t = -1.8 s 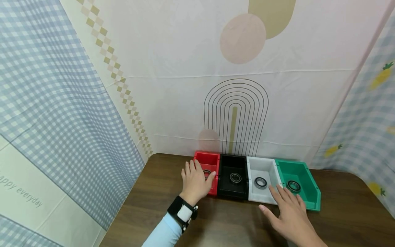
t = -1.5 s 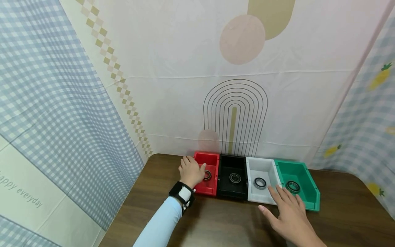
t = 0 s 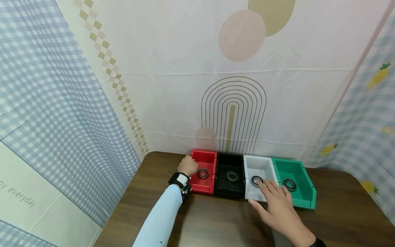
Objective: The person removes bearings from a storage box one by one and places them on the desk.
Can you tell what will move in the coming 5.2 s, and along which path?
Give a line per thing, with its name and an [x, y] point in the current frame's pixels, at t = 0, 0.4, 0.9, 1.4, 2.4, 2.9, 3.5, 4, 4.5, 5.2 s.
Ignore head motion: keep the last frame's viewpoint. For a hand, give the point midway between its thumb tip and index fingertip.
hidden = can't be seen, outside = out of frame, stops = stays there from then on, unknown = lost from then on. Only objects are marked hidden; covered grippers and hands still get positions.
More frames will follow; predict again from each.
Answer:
right hand: [253, 190] [239, 185] [217, 173] [205, 169] [204, 174] [205, 176] [205, 176] [204, 177] [200, 174] [199, 176]

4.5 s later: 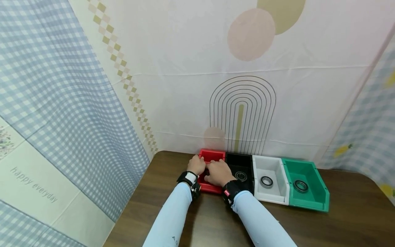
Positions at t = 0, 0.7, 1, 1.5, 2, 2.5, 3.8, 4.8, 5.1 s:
black-sealed steel ball bearing: [207, 172] [208, 175] [208, 179] [207, 197] [207, 207] stops
right hand: [208, 174] [207, 176] [206, 179] [206, 196] [206, 206] [205, 209] stops

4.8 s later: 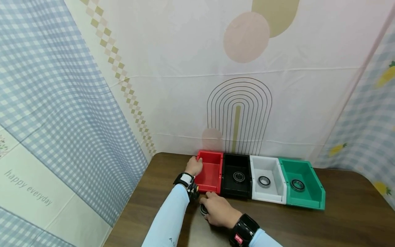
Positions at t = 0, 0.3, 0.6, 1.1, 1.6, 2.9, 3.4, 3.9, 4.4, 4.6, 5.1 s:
left hand: [202, 160] [202, 159] [202, 160] [202, 159] [208, 173] [224, 162] [226, 167] stops
right hand: [204, 212] [204, 211] [205, 200] [236, 173] [258, 171] [260, 173] [259, 174] [250, 173] [241, 176] [237, 178] [233, 175]

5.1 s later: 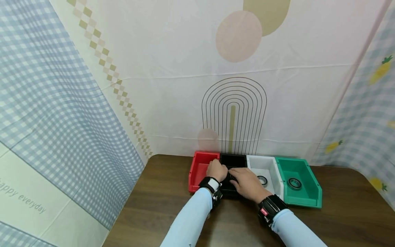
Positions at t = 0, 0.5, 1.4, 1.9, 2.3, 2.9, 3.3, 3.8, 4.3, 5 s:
black-sealed steel ball bearing: hidden hidden hidden hidden hidden hidden hidden [231, 173] [233, 180] [233, 192]
right hand: [230, 176] [230, 179] [235, 181] [235, 181] [235, 181] [235, 181] [232, 177] [231, 170] [232, 177] [232, 189]

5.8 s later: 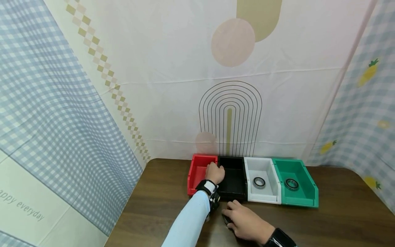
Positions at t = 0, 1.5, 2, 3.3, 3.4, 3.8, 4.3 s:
left hand: [220, 165] [220, 167] [221, 163] [228, 181] [232, 179] [245, 169] [248, 169]
right hand: [226, 220] [225, 223] [231, 206] [274, 185] stops

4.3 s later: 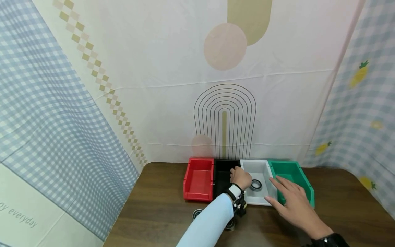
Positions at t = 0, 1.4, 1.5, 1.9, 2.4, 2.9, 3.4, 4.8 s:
right hand: [267, 187] [258, 190] [258, 190] [255, 186] [255, 189] [253, 188] [253, 188] [257, 187]

